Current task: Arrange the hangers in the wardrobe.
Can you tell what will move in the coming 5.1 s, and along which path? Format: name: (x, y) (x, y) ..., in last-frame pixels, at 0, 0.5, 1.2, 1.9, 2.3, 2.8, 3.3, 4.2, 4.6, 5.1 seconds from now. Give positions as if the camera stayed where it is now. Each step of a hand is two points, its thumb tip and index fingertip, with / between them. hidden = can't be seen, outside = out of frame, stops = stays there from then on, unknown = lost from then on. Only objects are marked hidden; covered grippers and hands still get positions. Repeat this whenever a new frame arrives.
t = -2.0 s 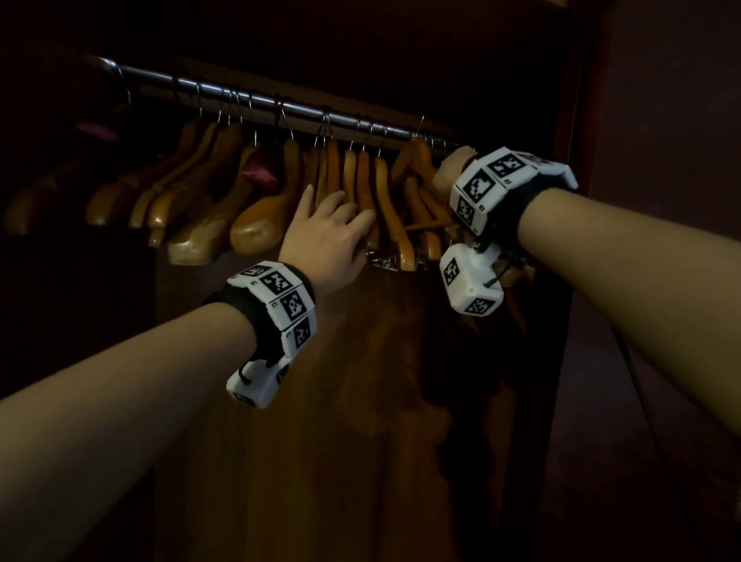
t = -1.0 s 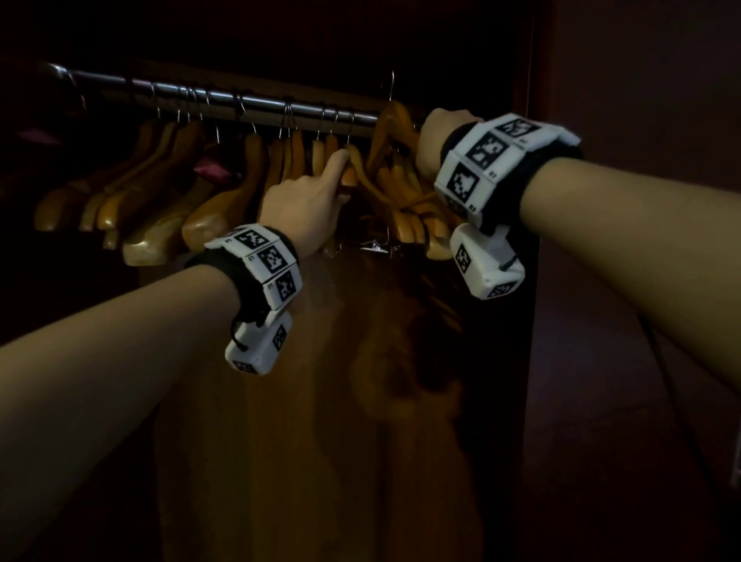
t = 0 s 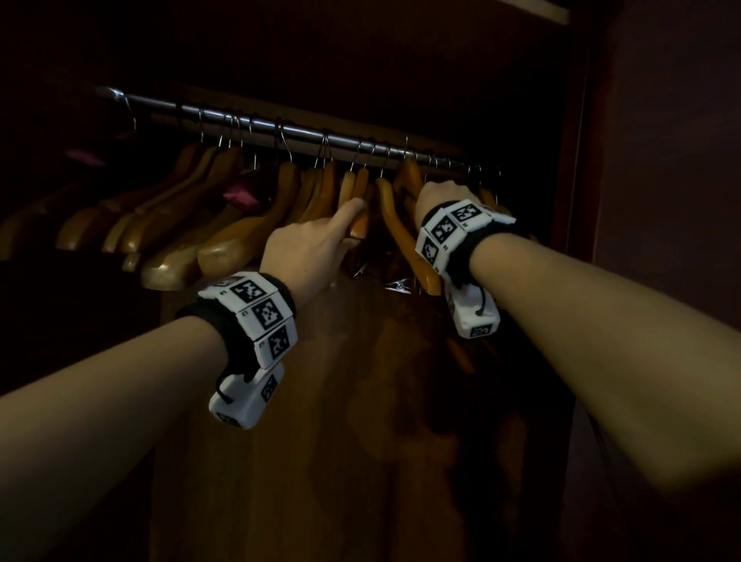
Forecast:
wooden hanger with crossbar: (410, 180) (408, 194) (419, 205) (419, 205) (419, 205) (419, 205) hidden hidden hidden hidden
curved wooden hanger: (41, 218) (41, 218) (41, 218) (41, 218) (41, 218) (41, 218) (40, 189) (90, 166) (97, 163) (80, 117)
red padded hanger: (244, 192) (244, 192) (244, 192) (244, 192) (244, 192) (244, 192) (244, 192) (245, 171) (246, 178) (254, 180)
wooden clip hanger: (360, 202) (359, 211) (351, 215) (343, 213) (340, 213) (352, 220) (352, 220) hidden hidden hidden
wooden clip hanger: (346, 192) (345, 202) (342, 202) (336, 203) (335, 203) (337, 224) (337, 224) hidden hidden hidden
left hand: (356, 234)/(357, 199) (351, 252)/(351, 221) (350, 258)/(353, 221) (345, 263)/(350, 222) (342, 261)/(351, 218) (308, 254)/(318, 211) (102, 219)/(81, 184) (99, 213)/(54, 172) (65, 203)/(62, 189) (22, 158)/(30, 130)
right hand: (428, 208)/(432, 220) (426, 228)/(424, 226) (406, 255)/(413, 217) (405, 276)/(412, 222) (404, 274)/(413, 223) (403, 271)/(413, 222) (342, 160)/(351, 148) (243, 194)/(271, 162) (240, 200)/(258, 170) (249, 206)/(264, 176)

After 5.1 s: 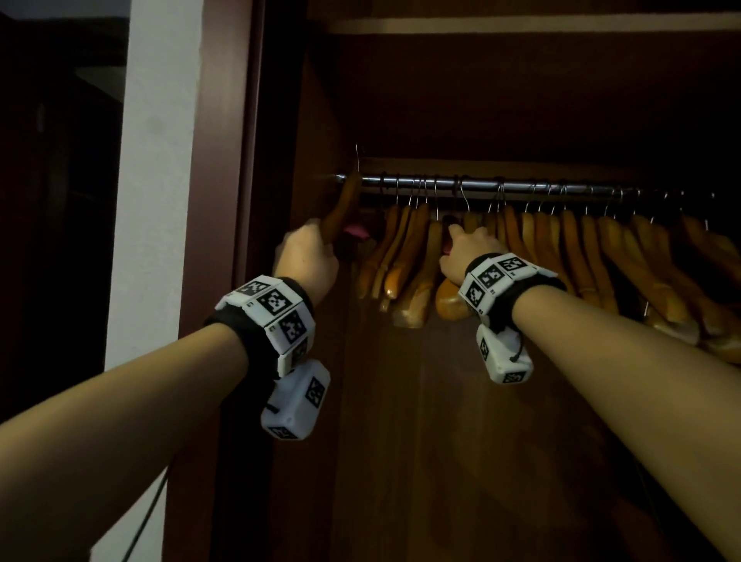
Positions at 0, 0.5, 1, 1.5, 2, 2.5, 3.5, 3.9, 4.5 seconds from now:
curved wooden hanger: (344, 205) (344, 185) (338, 143) (353, 128) (358, 77) outside (474, 196) (451, 207) (458, 219)
red padded hanger: (450, 234) (464, 214) (465, 198) (471, 186) (512, 167) outside (658, 136) (610, 159) (668, 129)
left hand: (326, 240)/(325, 220) (317, 225)/(315, 195) (299, 195)/(298, 159) (305, 174)/(304, 134) (290, 144)/(303, 102) (528, 99)/outside (451, 237)/(448, 231) (441, 217)/(437, 235) (463, 249)/(450, 246)
right hand: (446, 256)/(454, 228) (479, 223)/(475, 199) (492, 216)/(484, 184) (516, 194)/(506, 160) (584, 186)/(567, 142) outside outside (732, 179)/(711, 129) outside

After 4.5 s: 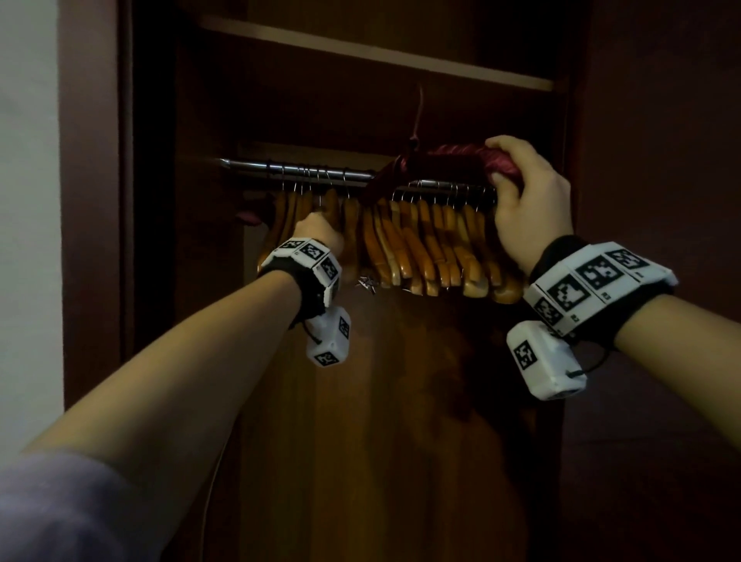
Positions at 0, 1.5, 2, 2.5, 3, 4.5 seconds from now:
red padded hanger: (434, 161) (261, 186) (248, 185) (256, 214) (265, 214) (265, 214)
red padded hanger: (251, 216) (251, 216) (251, 216) (251, 216) hidden (231, 212)
left hand: (335, 232)/(327, 230) (149, 209)/(163, 181) (136, 218)/(150, 195) (136, 221)/(148, 200) (239, 217)/(236, 199) (211, 219)/(211, 201)
right hand: (500, 177)/(489, 139) (266, 186)/(258, 158) (248, 176)/(240, 154) (247, 222)/(243, 201) (311, 217)/(322, 195) (347, 240)/(345, 224)

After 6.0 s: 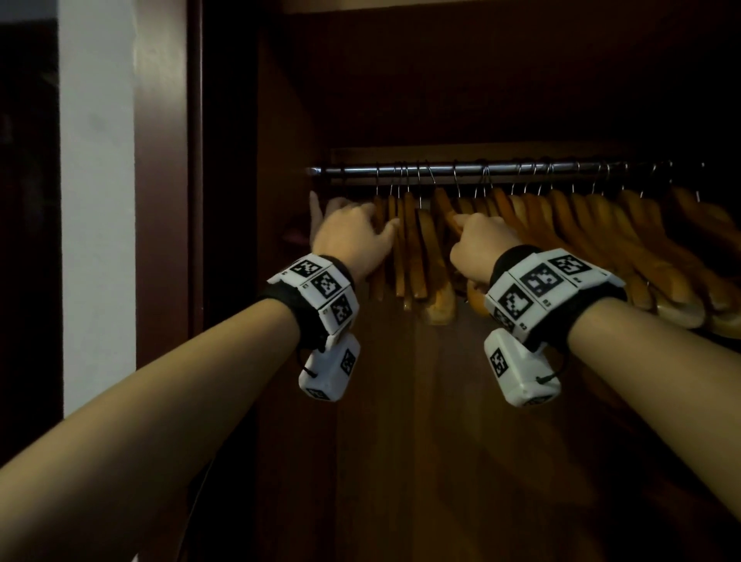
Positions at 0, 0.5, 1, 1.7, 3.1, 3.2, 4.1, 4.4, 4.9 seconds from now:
red padded hanger: (345, 204) (324, 217) stops
brown wooden hanger: (379, 238) (379, 239) (361, 227) (359, 224) (364, 219) stops
slim wooden hanger: (397, 246) (397, 246) (397, 246) (397, 246) (363, 221) (362, 222) (367, 221) (371, 218) (383, 219)
thin wooden hanger: (405, 251) (405, 251) (405, 251) (405, 251) (405, 251) (405, 251) (405, 251) (405, 251) (411, 237)
left hand: (395, 214)/(379, 222) (388, 252)/(367, 248) (355, 247)/(347, 259) (351, 249)/(344, 223) (354, 245)/(343, 247) (358, 251)/(343, 252) (355, 248)/(351, 253) (384, 244)/(375, 233) (410, 272)/(400, 276)

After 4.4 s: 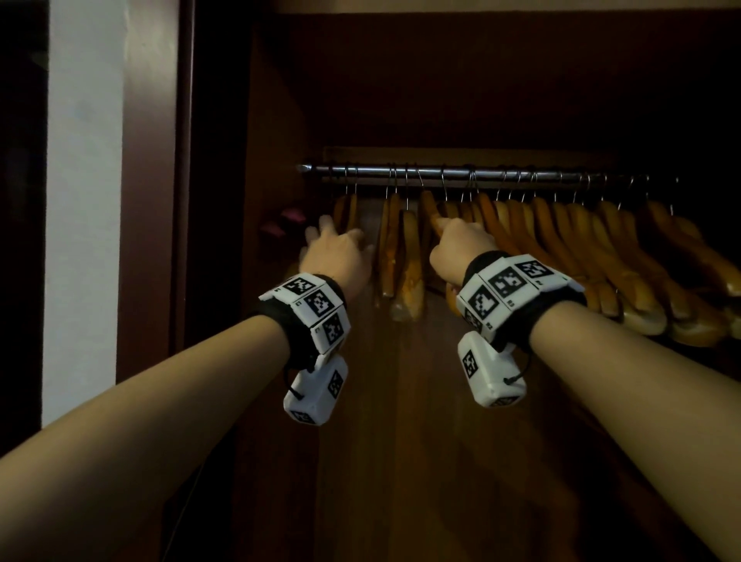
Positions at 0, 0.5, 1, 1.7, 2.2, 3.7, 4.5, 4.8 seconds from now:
thin wooden hanger: (382, 247) (393, 238) (393, 232) (371, 223) (357, 219) (350, 234) stops
glossy orange wooden hanger: (391, 246) (391, 246) (391, 246) (391, 246) (391, 246) (372, 226) (364, 233) (364, 233)
wide pale wooden hanger: (410, 275) (410, 275) (410, 275) (410, 275) (410, 275) (410, 275) (421, 256) (412, 251)
left hand: (369, 243)/(361, 232) (394, 271)/(384, 275) (409, 270)/(395, 270) (356, 245)/(348, 256) (343, 251)/(341, 261) (363, 259)/(345, 224) (425, 278)/(410, 284) (408, 280)/(383, 257)

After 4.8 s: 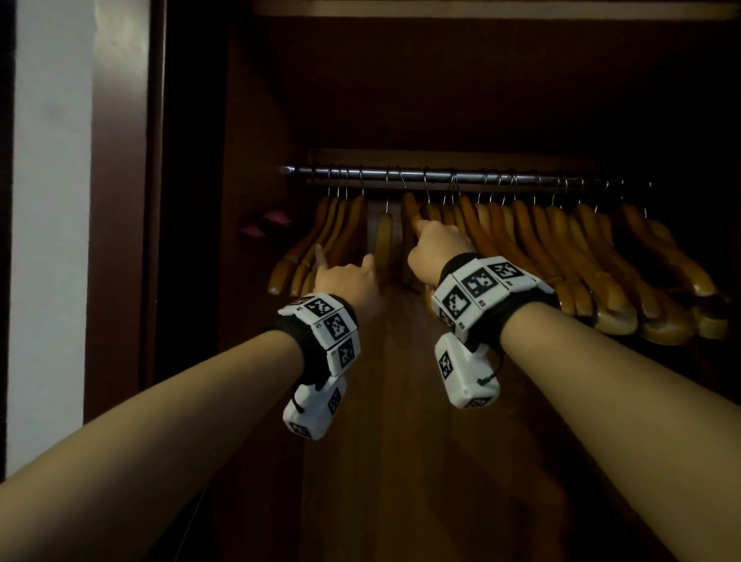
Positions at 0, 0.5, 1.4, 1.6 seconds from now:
curved wooden hanger: (413, 214) (412, 214) (383, 210) (386, 215)
wide pale wooden hanger: (382, 253) (364, 248) (354, 249) (351, 250)
left hand: (388, 282)/(364, 259) (372, 274)/(360, 253) (356, 287)/(357, 257) (363, 283)/(356, 263)
right hand: (419, 247)/(413, 222) (416, 246)/(412, 221) (379, 238)/(390, 210) (388, 229)/(390, 214)

